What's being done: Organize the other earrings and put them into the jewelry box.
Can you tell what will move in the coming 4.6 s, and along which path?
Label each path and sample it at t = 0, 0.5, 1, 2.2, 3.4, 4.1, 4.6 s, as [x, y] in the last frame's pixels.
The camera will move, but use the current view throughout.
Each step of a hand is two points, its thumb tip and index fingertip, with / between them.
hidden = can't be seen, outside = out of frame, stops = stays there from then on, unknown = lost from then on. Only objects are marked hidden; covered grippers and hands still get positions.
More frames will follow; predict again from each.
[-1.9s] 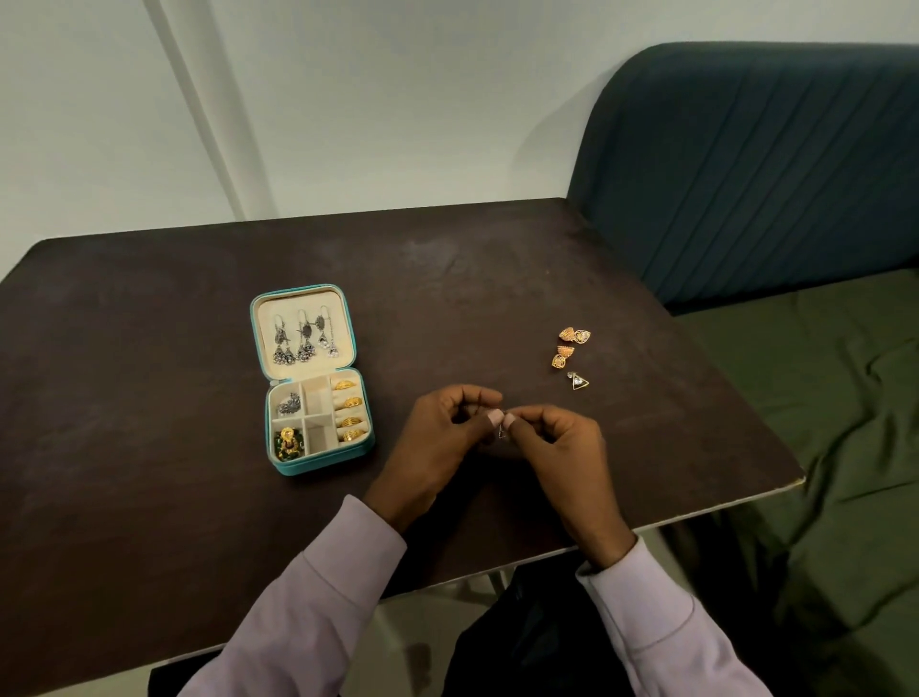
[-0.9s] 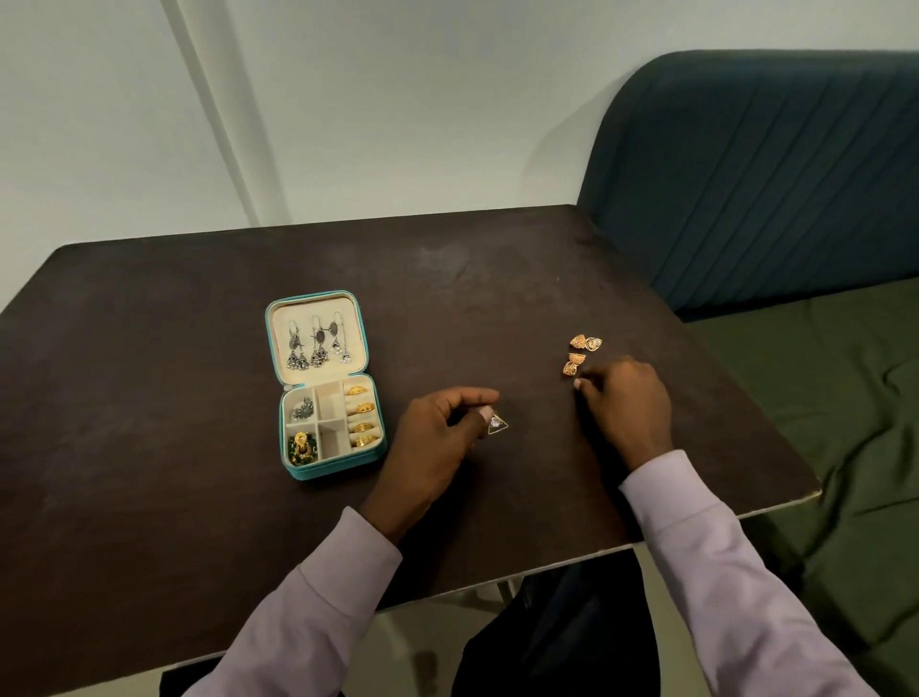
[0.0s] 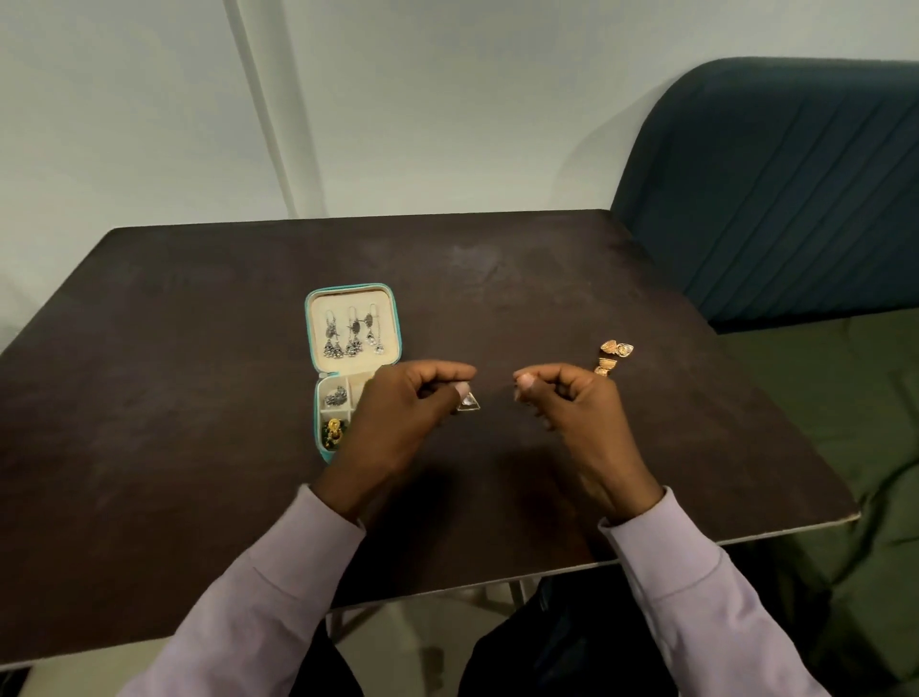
silver triangular earring: [468, 401] [357, 413] hidden [367, 436] stops
silver triangular earring: [518, 392] [400, 402] [395, 411] [366, 426] [370, 433] stops
gold bell-shaped earring: [605, 366] [605, 366] [605, 366] [605, 366] [605, 366] [586, 351] [576, 346]
left hand: [463, 382]/[478, 363] [360, 398]/[354, 382] [374, 410]/[371, 398] [325, 385]/[326, 382] [541, 357]/[534, 361] [576, 372]/[593, 393] [562, 356]/[565, 331]
right hand: [524, 377]/[515, 373] [402, 386]/[394, 377] [394, 393]/[389, 384] [361, 405]/[358, 405] [627, 351]/[611, 341] [593, 356]/[586, 346] [589, 352]/[576, 360]

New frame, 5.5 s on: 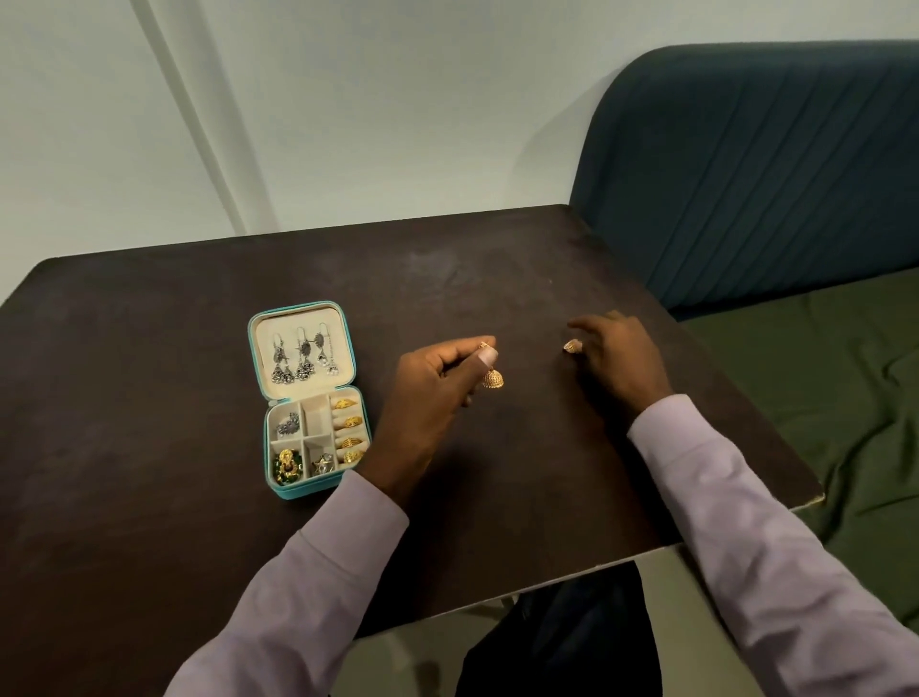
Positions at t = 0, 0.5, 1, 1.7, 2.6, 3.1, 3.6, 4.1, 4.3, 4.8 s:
gold bell-shaped earring: [491, 372] [476, 366] [476, 376] [450, 379] [319, 409] hidden hidden hidden hidden [301, 430]
gold bell-shaped earring: [574, 346] [541, 335] [493, 334] [456, 362] [345, 391] [341, 390] [345, 389] [350, 390] [351, 392] [338, 401]
left hand: [488, 348]/[487, 331] [467, 348]/[470, 332] [463, 351]/[481, 345] [448, 357]/[455, 350] [326, 392]/[328, 379] [328, 399]/[320, 388] [319, 394]/[316, 391] [326, 394]/[314, 386] [323, 394]/[314, 384] [287, 374]/[287, 376]
right hand: [585, 337]/[573, 323] [550, 330]/[544, 335] [499, 345]/[488, 333] [458, 367]/[460, 374] [357, 376]/[343, 360] [351, 374]/[340, 361] [355, 373]/[344, 359] [361, 373]/[350, 359] [362, 374]/[351, 361] [347, 385]/[337, 377]

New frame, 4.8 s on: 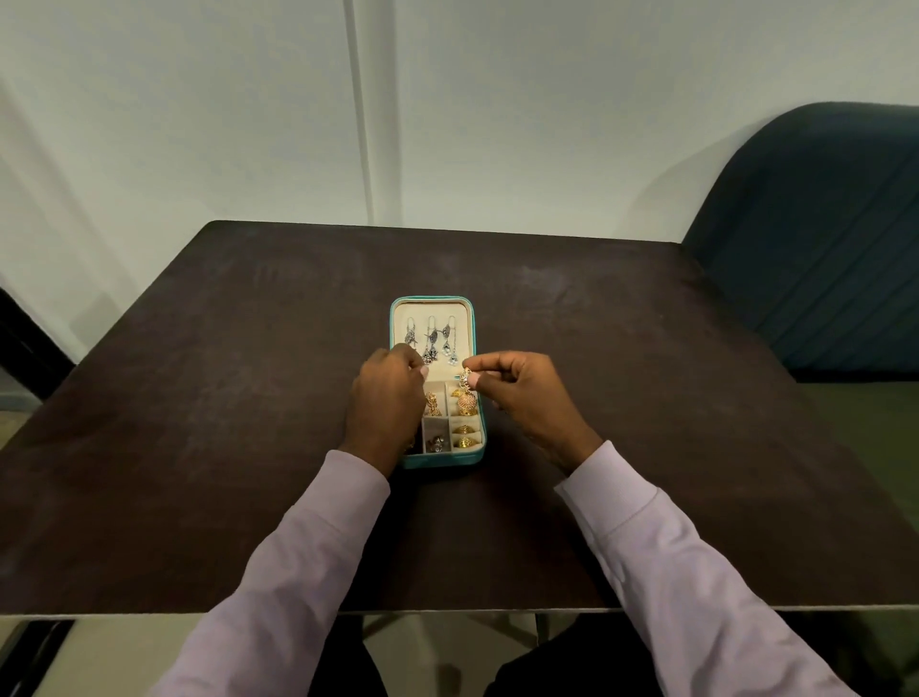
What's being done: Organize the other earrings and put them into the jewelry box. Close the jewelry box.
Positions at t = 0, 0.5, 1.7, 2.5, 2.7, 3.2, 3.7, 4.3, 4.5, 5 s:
gold bell-shaped earring: [464, 389] [438, 396] [436, 400] [434, 401] [434, 401] [434, 401] [434, 401] [434, 401] [434, 401] hidden
left hand: [421, 356]/[417, 357] [420, 384]/[425, 382] [426, 387]/[424, 383] [393, 372]/[408, 366] [388, 372]/[407, 359] [387, 376]/[401, 358] [391, 392]/[400, 362] [390, 388]/[395, 349] [384, 391]/[403, 358] [405, 414]/[412, 377]
right hand: [475, 376]/[464, 367] [442, 384]/[437, 377] [441, 395]/[443, 393] [473, 363]/[461, 352] [475, 366]/[464, 349] [478, 376]/[471, 354] [483, 379]/[478, 351] [486, 388]/[479, 354] [490, 393]/[482, 359] [496, 419]/[482, 372]

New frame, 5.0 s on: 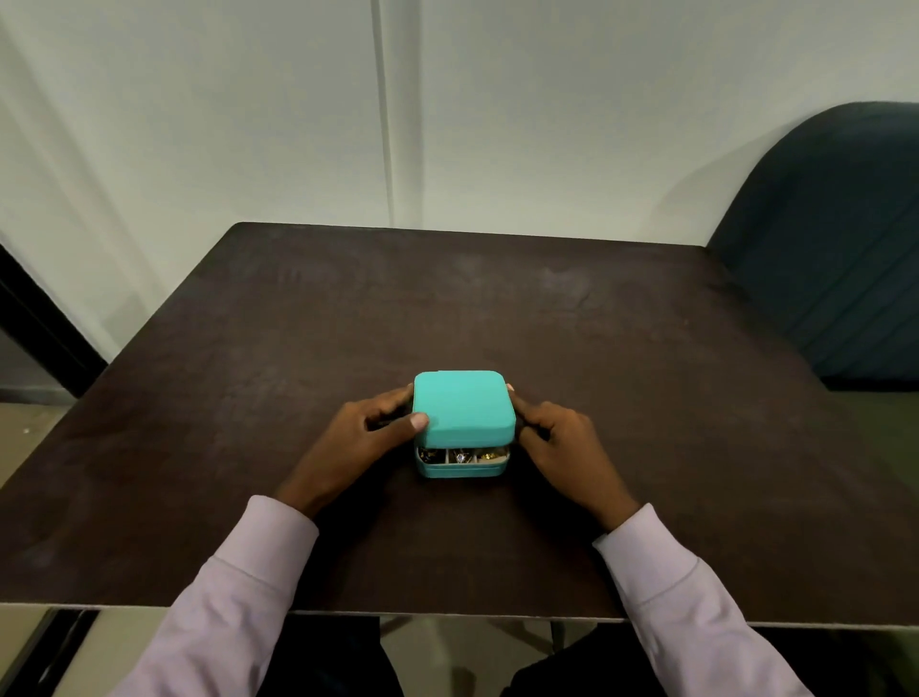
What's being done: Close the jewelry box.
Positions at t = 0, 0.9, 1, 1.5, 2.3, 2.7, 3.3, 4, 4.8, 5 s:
left hand: [431, 419]/[437, 381] [421, 388]/[448, 377] [418, 392]/[444, 386] [402, 391]/[401, 397] [399, 458]/[403, 460] [490, 503]/[481, 485] [449, 469]/[449, 394] [471, 456]/[479, 398] stops
right hand: [519, 424]/[505, 377] [438, 454]/[436, 369] [443, 458]/[436, 370] [442, 456]/[436, 375] [430, 452]/[436, 373] [431, 448]/[437, 372] [472, 469]/[501, 460] [547, 418]/[546, 418] [525, 425]/[522, 426] [510, 376]/[510, 374]

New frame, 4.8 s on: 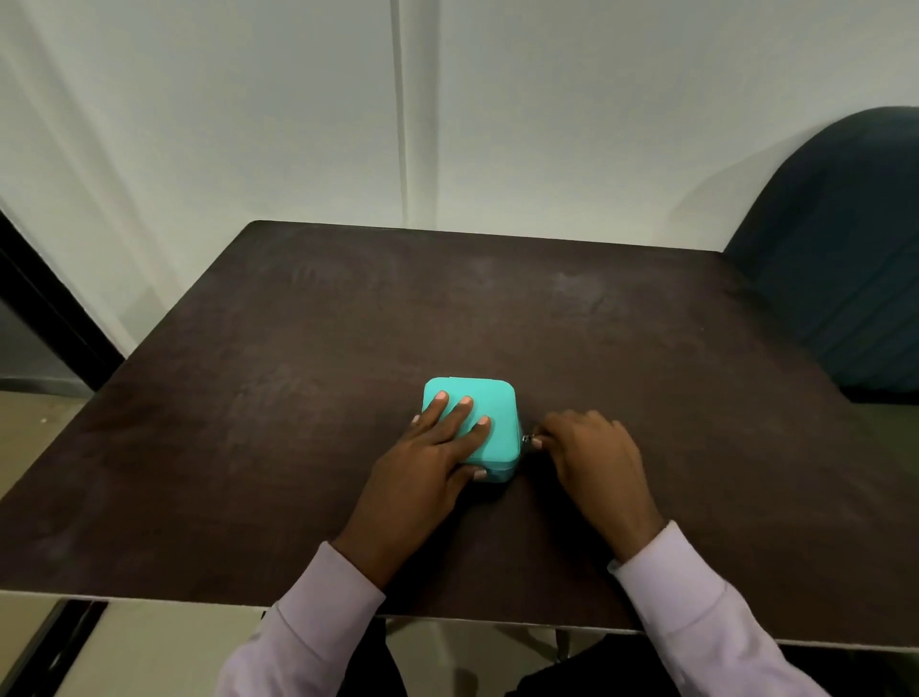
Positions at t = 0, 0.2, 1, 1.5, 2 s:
turquoise jewelry box: [471, 428] [470, 428] [468, 427] [457, 413] [439, 413]
left hand: [485, 461]/[492, 402] [482, 459]/[491, 401] [453, 372]/[440, 342] [427, 390]/[415, 390] [429, 418]/[392, 376]
right hand: [536, 429]/[532, 429] [521, 379]/[521, 377] [501, 459]/[546, 413] [425, 458]/[496, 405] [451, 436]/[487, 382]

